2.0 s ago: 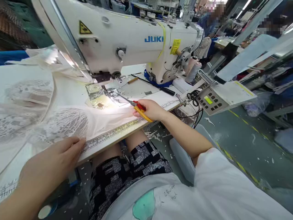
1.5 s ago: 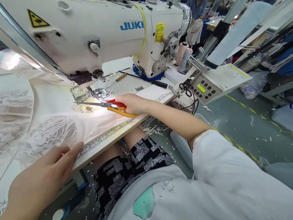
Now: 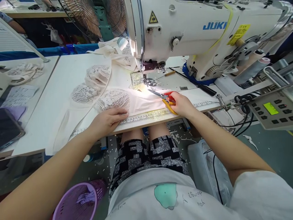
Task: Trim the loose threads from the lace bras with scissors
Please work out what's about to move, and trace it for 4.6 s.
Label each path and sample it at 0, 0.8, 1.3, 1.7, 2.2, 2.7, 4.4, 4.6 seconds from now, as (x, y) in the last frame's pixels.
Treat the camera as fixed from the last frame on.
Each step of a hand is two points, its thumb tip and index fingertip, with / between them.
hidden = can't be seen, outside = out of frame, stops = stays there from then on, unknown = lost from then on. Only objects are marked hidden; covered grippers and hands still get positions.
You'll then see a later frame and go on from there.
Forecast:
scissors with red and yellow handles: (165, 98) (163, 102) (163, 95) (161, 97) (172, 99) (143, 143) (164, 142) (166, 141)
pale pink lace bra: (117, 101) (114, 102) (121, 99) (120, 99) (115, 100) (119, 110) (128, 165) (128, 163)
left hand: (122, 118)/(129, 118) (117, 121)/(126, 119) (115, 121)/(127, 116) unknown
right hand: (168, 106)/(166, 101) (168, 108)/(166, 106) (166, 102)/(167, 100) (167, 103)/(167, 101) (170, 105)/(171, 102) (146, 136)/(143, 133) (165, 147)/(169, 144) (165, 146)/(169, 144)

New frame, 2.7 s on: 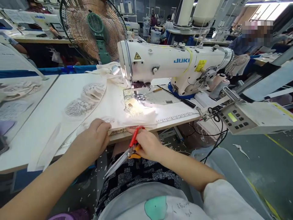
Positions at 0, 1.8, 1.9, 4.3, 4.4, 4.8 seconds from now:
scissors with red and yellow handles: (130, 152) (153, 153) (155, 151) (160, 157) (166, 157) (165, 158)
pale pink lace bra: (110, 122) (116, 179) (116, 176) (128, 178) stops
left hand: (107, 132)/(109, 130) (119, 164)/(119, 171) (116, 165)/(115, 172) unknown
right hand: (133, 145)/(130, 143) (154, 158)/(158, 155) (154, 156)/(158, 154) (156, 162)/(160, 161) (158, 163)/(160, 162) (157, 163)/(159, 164)

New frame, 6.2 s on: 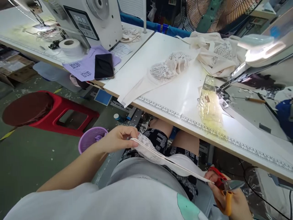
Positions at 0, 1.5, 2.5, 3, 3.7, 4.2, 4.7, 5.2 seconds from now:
scissors with red and yellow handles: hidden (223, 185) (219, 177) (223, 173) (203, 150) (208, 152) (216, 153) (204, 166)
pale pink lace bra: (156, 154) (154, 159) (156, 155) (150, 150) (167, 145) (176, 141) (187, 143) (188, 147)
left hand: (141, 145)/(132, 145) (138, 146)/(132, 145) (135, 145)/(136, 137) (125, 139)/(123, 135) (169, 132)/(168, 130) (198, 153)/(191, 154) (201, 154)/(199, 156) (197, 148)/(196, 150)

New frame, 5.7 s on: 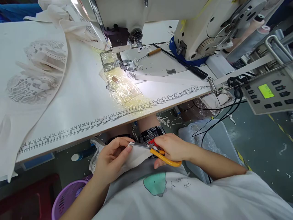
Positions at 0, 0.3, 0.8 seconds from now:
scissors with red and yellow handles: (153, 150) (153, 150) (161, 131)
right hand: (151, 170)/(160, 151) (151, 164)/(160, 152) (154, 144)/(157, 138)

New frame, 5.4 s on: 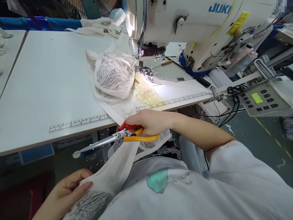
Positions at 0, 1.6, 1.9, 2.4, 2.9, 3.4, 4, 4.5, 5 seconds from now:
scissors with red and yellow handles: (121, 135) (116, 135) (116, 139) (151, 151) (143, 150) (147, 148) (146, 146) (154, 130) (150, 143)
pale pink lace bra: (110, 180) (139, 153) (137, 154) (133, 158) (133, 159) (137, 157) (139, 156) (141, 152) (137, 154)
left hand: (96, 173)/(95, 182) (133, 142)/(129, 136) (130, 144)/(128, 142) (125, 144)/(125, 149) (129, 145)/(126, 152) (131, 144)/(131, 150) (132, 142)/(132, 146) (135, 143)/(129, 133) (134, 142)/(128, 141)
right hand: (137, 135)/(139, 132) (134, 141)/(136, 132) (135, 138)/(137, 132) (152, 171)/(161, 156) (141, 169)/(151, 157) (149, 172)/(154, 154) (147, 166)/(154, 154) (148, 143)/(150, 135) (151, 162)/(155, 143)

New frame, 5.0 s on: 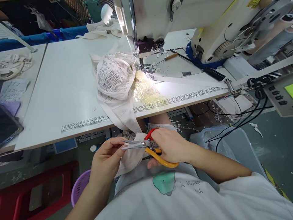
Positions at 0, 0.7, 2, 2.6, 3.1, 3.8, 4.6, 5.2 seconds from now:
scissors with red and yellow handles: (148, 145) (146, 134) (149, 148) (147, 142) (150, 147) (162, 156) (154, 129) (155, 147)
pale pink lace bra: (130, 157) (134, 154) (126, 151) (129, 156) (128, 160) (133, 157) (135, 155) (132, 154)
left hand: (128, 145)/(123, 144) (132, 143)/(125, 132) (137, 154)/(138, 158) (103, 162)/(108, 160) unknown
right hand: (147, 165)/(154, 145) (136, 148)/(143, 136) (149, 153)/(148, 148) (149, 153)/(153, 146) (152, 155)/(155, 149) (158, 163)/(161, 160) (139, 147)/(149, 139) (158, 167)/(164, 150)

